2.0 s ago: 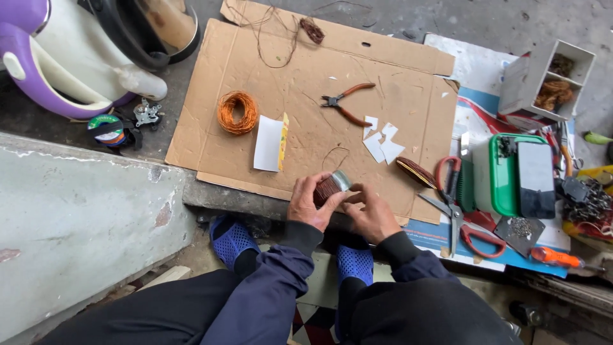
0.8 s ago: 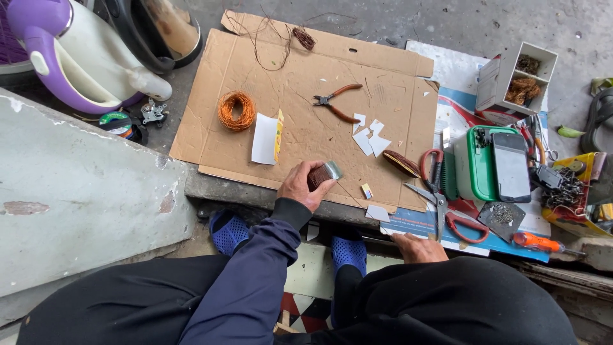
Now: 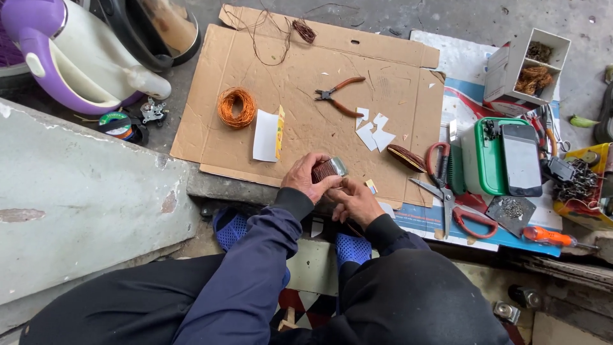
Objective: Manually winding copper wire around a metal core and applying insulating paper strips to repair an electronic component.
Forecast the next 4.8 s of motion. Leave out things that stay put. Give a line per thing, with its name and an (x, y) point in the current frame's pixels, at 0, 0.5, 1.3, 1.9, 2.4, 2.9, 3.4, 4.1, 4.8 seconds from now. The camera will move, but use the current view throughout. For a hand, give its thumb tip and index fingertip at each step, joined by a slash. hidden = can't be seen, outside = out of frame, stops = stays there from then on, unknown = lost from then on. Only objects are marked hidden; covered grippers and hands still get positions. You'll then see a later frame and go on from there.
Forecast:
right hand: (329, 193)/(331, 189) (342, 188)/(338, 186) (346, 191)/(344, 180) (345, 190)/(343, 178) (346, 192)/(340, 182) (346, 191)/(344, 178) (342, 181)/(336, 165) (345, 192)/(345, 179) (346, 195)/(341, 188)

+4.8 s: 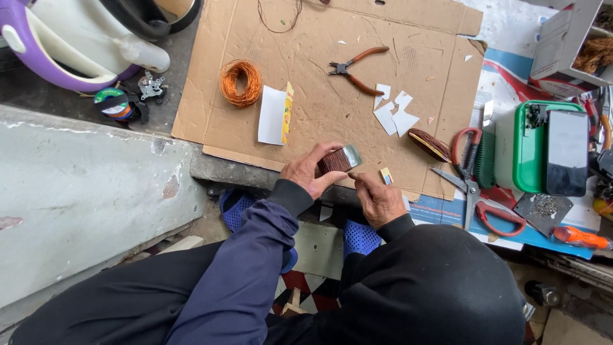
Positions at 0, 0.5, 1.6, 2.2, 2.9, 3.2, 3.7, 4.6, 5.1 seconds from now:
right hand: (357, 184)/(352, 176) (362, 188)/(361, 187) (357, 158)/(358, 159) (350, 149)/(360, 154) (356, 146)/(358, 151) (356, 143)/(359, 151) (354, 142)/(355, 148) (355, 140)/(357, 147) (352, 144)/(354, 150)

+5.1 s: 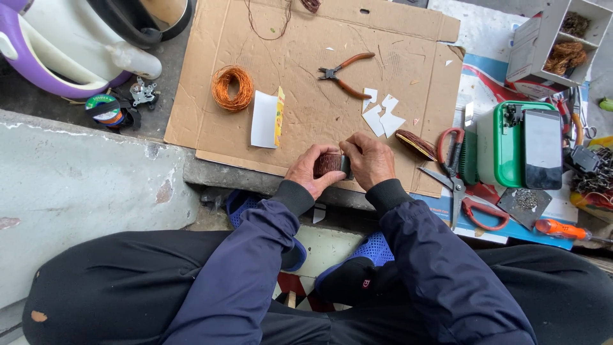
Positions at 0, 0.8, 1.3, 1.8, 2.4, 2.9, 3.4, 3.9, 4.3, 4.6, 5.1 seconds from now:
wooden shuttle wound with brown wire: (416, 145) (416, 145) (410, 147) (365, 127) (331, 149) (332, 188) (328, 189) (442, 281) (422, 160) (419, 156) (398, 164)
right hand: (343, 145)/(345, 150) (340, 147)/(340, 147) (410, 161)/(416, 142) (370, 136)/(372, 121) (326, 155)/(322, 153) (425, 156)/(393, 164) (330, 181)/(329, 182) (462, 295)/(473, 290) (435, 170)/(437, 163) (444, 166)/(451, 143) (361, 218)/(364, 221)

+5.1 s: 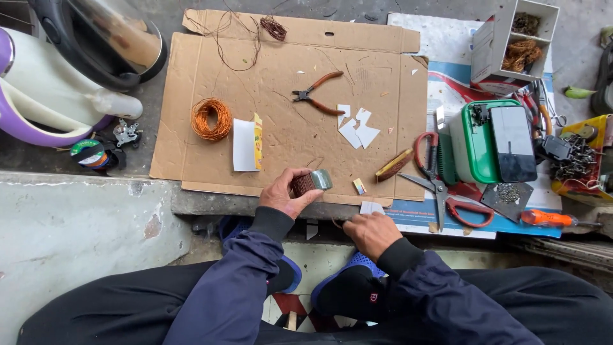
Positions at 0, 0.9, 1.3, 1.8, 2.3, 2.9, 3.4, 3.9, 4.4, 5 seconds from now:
right hand: (350, 230)/(353, 233) (326, 228)/(327, 222) (421, 270)/(427, 219) (322, 216)/(329, 199) (342, 199)/(322, 230) (323, 198)/(314, 202) (322, 203)/(317, 200) (332, 206)/(330, 205) (329, 209)/(327, 209) (325, 182)/(325, 193)

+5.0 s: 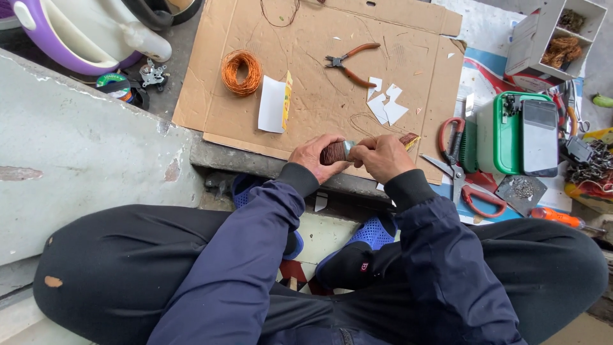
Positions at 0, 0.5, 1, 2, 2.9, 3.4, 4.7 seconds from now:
wooden shuttle wound with brown wire: (408, 142) (408, 142) (408, 142) (408, 142) (408, 142) (408, 142) (382, 142)
right hand: (356, 152)/(354, 164) (360, 176)/(370, 161) (346, 126)/(347, 128) (336, 120)/(342, 132) (334, 130)/(338, 139) (408, 165)/(410, 157) (377, 137)/(392, 125)

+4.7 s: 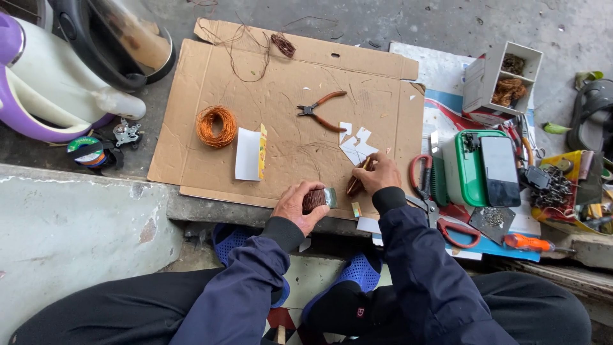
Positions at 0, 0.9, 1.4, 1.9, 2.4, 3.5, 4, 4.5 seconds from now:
wooden shuttle wound with brown wire: (361, 176) (317, 167) (316, 172) (321, 183) (320, 221) (421, 289) (488, 180) (423, 169)
right hand: (356, 172)/(369, 159) (309, 173)/(316, 156) (308, 176)/(316, 159) (314, 162)/(316, 181) (323, 213)/(320, 214) (432, 306)/(441, 301) (500, 191)/(520, 185) (433, 180)/(442, 165)

